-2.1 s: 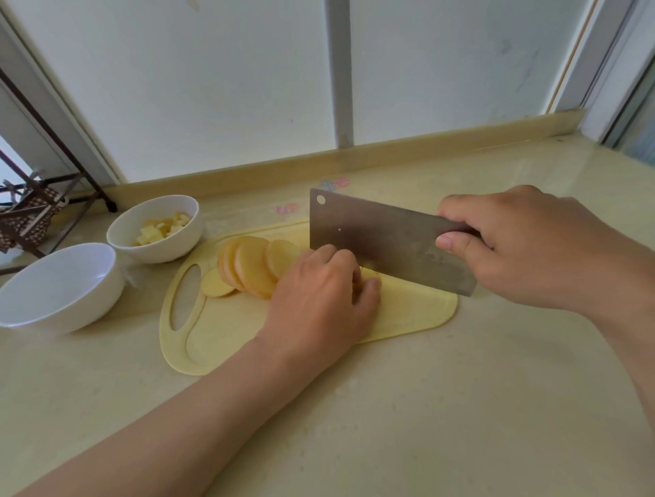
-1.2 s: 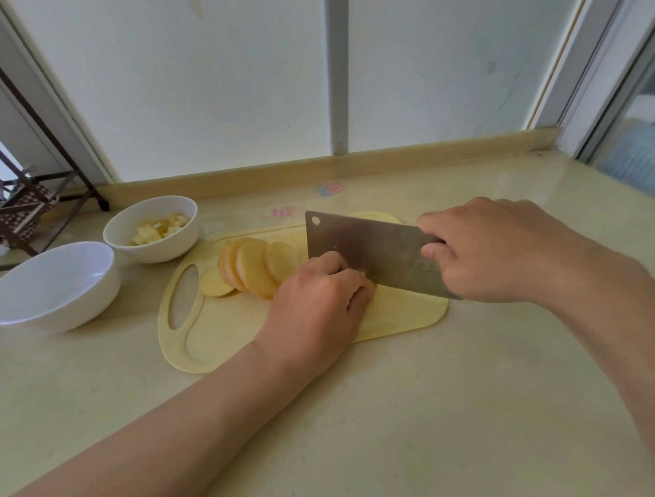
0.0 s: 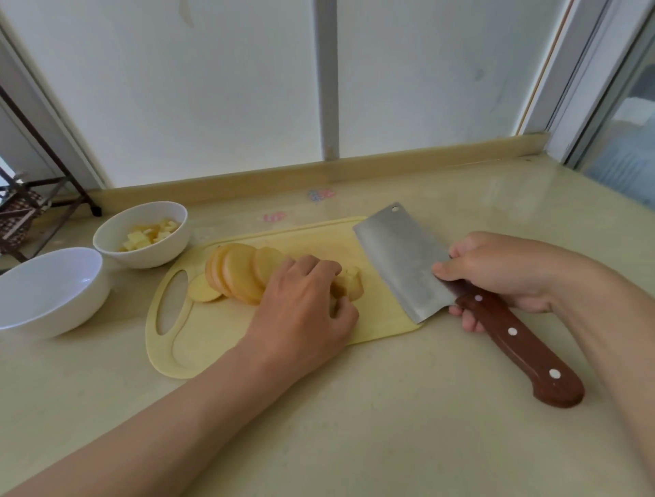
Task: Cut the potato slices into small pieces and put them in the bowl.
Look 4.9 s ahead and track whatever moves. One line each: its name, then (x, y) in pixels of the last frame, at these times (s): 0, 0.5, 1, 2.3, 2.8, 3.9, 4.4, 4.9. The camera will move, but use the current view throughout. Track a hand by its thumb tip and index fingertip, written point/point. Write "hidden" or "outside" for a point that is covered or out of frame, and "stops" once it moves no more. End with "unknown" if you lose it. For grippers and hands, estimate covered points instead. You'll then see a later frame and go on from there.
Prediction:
cleaver with brown wooden handle: (425, 272) (402, 289) (404, 284) (358, 263) (185, 245) (354, 229) (363, 230) (389, 208)
bunch of diced potato pieces: (347, 284) (353, 274) (358, 272) (307, 219) hidden hidden hidden hidden
small round potato slice: (269, 265) (269, 265) (269, 265) hidden hidden hidden hidden (330, 267)
left hand: (347, 294)/(340, 263) (343, 290)/(351, 269) (350, 289)/(353, 268) (343, 224)/(313, 171) (175, 182)/(161, 157) (280, 263)/(267, 226) (293, 279)/(295, 231) (333, 257)/(332, 245)
right hand: (436, 274)/(442, 287) (422, 286)/(438, 302) (414, 272)/(449, 298) (361, 236)/(389, 271) (194, 216)/(214, 239) (373, 224)/(385, 253) (380, 221)/(387, 253) (404, 210)/(416, 246)

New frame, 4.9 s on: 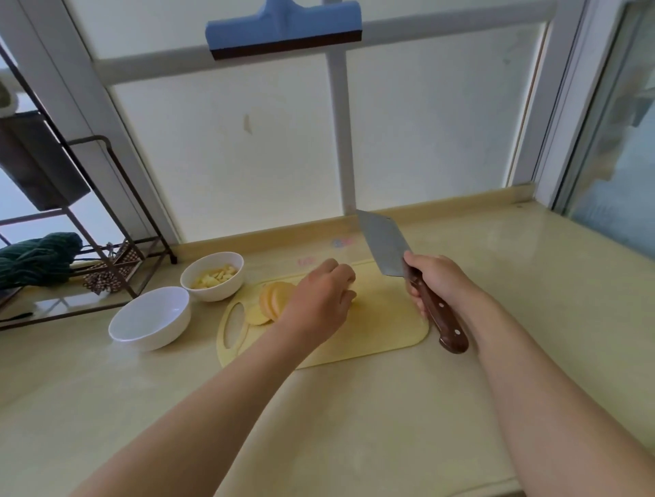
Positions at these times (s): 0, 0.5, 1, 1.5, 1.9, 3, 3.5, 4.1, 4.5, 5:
cleaver with brown wooden handle: (392, 253) (393, 250) (391, 251) (409, 268) (383, 297) (375, 290) (372, 298) (362, 294) (365, 290) (367, 298)
small round potato slice: (349, 298) (356, 317) (365, 311) stops
left hand: (351, 290)/(350, 281) (357, 339)/(350, 324) (365, 316)/(354, 315) (359, 315)/(358, 321) (363, 316)/(361, 317) (352, 316)/(350, 329) (352, 317)/(350, 328) (353, 317)/(353, 322) (345, 315)/(346, 323) (341, 317)/(344, 324)
right hand: (404, 254)/(413, 281) (404, 252)/(414, 278) (403, 253)/(412, 279) (417, 276)/(413, 272) (403, 298)/(387, 290) (394, 292)/(385, 290) (389, 301)/(380, 299) (382, 299)/(377, 297) (389, 294)/(378, 294) (386, 300)/(376, 299)

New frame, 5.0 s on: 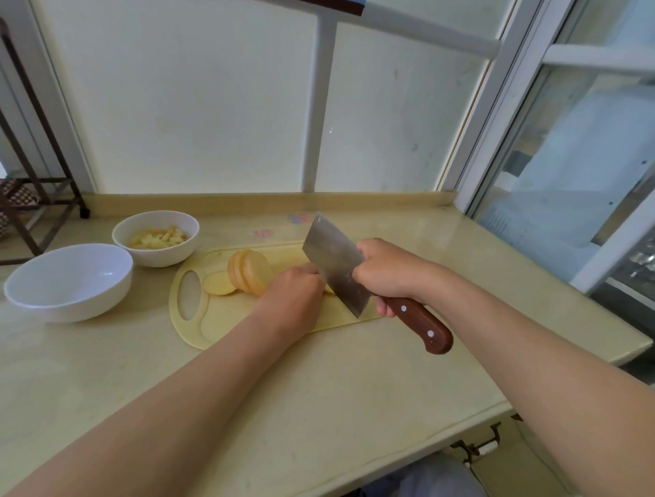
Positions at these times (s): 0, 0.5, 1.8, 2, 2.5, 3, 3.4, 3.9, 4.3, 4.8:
cleaver with brown wooden handle: (345, 272) (344, 274) (376, 279) (371, 281) (371, 285) (370, 284) (370, 284) (395, 273) (367, 256) (350, 243)
left hand: (313, 290)/(315, 297) (312, 290)/(316, 296) (316, 288)/(312, 295) (323, 287)/(316, 293) (324, 289)/(323, 285) (336, 286)/(329, 270) (350, 285)/(347, 286) (329, 287)/(334, 283) (302, 246)/(308, 221) (285, 237)/(299, 221)
right hand: (365, 274)/(353, 273) (364, 279)/(348, 274) (387, 286)/(382, 284) (382, 288)/(379, 286) (383, 291)/(379, 293) (384, 290)/(377, 292) (385, 290)/(377, 291) (407, 277)/(396, 277) (386, 245)/(392, 256) (366, 225)/(365, 231)

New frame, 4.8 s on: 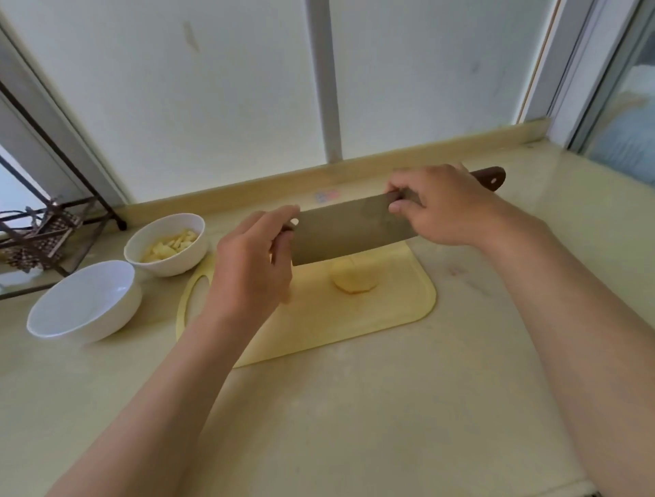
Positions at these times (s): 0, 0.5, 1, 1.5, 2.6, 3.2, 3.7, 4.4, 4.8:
cleaver with brown wooden handle: (368, 225) (360, 232) (356, 238) (348, 245) (371, 232) (370, 247) (352, 258) (438, 190) (435, 278)
left hand: (281, 231)/(295, 209) (275, 236)/(287, 212) (357, 288)/(358, 289) (347, 296)/(364, 286) (343, 301)/(357, 296) (343, 301)/(352, 301) (342, 308)/(351, 308) (327, 273)/(337, 266) (335, 286)/(334, 274)
right hand: (393, 197)/(391, 205) (386, 204)/(385, 211) (384, 212)/(383, 220) (379, 220)/(375, 224) (401, 206)/(400, 214) (401, 219)/(398, 228) (386, 230)/(390, 240) (472, 188)/(474, 196) (469, 282)/(464, 293)

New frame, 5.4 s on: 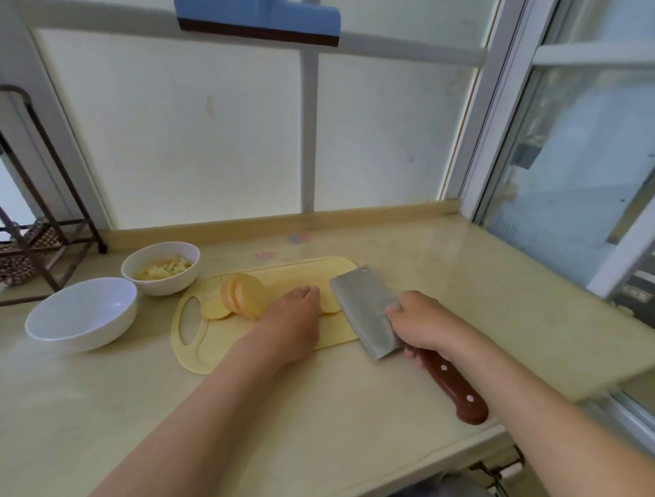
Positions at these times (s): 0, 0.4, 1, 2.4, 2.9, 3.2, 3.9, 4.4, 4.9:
cleaver with brown wooden handle: (374, 320) (362, 317) (356, 324) (234, 258) (203, 259) (213, 251) (203, 240) (216, 242) (380, 270)
left hand: (312, 308)/(315, 292) (315, 307)/(319, 272) (318, 311)/(332, 304) (205, 244)/(220, 255) (186, 243)/(193, 252) (145, 267)/(145, 272) (134, 222)/(170, 236) (100, 226)/(147, 236) (289, 264)/(299, 269)
right hand: (394, 310)/(397, 321) (376, 302)/(384, 318) (369, 307)/(379, 325) (250, 254)/(251, 260) (225, 252)/(217, 255) (238, 241)/(229, 246) (227, 243)/(224, 253) (237, 242)/(233, 249) (395, 274)/(398, 280)

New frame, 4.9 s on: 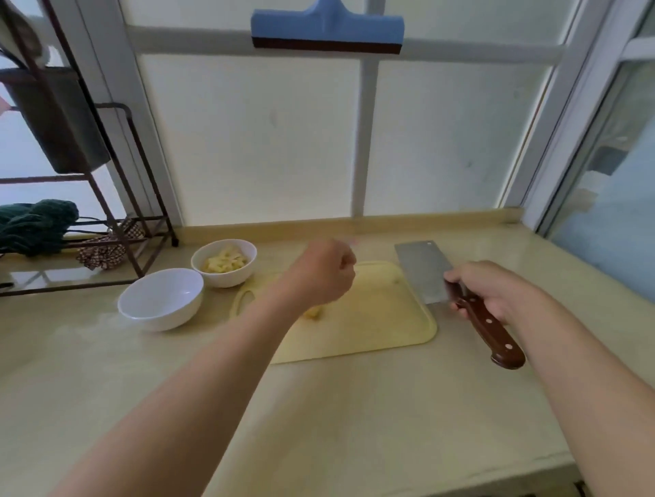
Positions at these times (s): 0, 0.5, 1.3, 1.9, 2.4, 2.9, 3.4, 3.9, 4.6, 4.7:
cleaver with brown wooden handle: (432, 279) (433, 297) (418, 298) (299, 254) (278, 257) (337, 256) (372, 275) (371, 276) (403, 257) (401, 261)
large round potato slice: (313, 309) (313, 309) (313, 309) (313, 309) (313, 309) (313, 309) (309, 297) (312, 289) (381, 302) (383, 303)
left hand: (341, 267)/(350, 272) (373, 283)/(380, 291) (374, 277)/(388, 270) (252, 242)/(283, 238) (198, 254)/(212, 255) (247, 240)/(257, 235) (312, 320)/(308, 282) (315, 313)/(310, 266) (390, 311)/(387, 292) (385, 315)/(386, 306)
right hand: (447, 284)/(450, 290) (452, 302)/(451, 304) (434, 302)/(433, 306) (312, 252)/(313, 254) (300, 256)/(296, 259) (349, 259)/(349, 262) (378, 279)/(379, 282) (377, 280)/(381, 282) (410, 264)/(412, 272) (407, 266)/(409, 275)

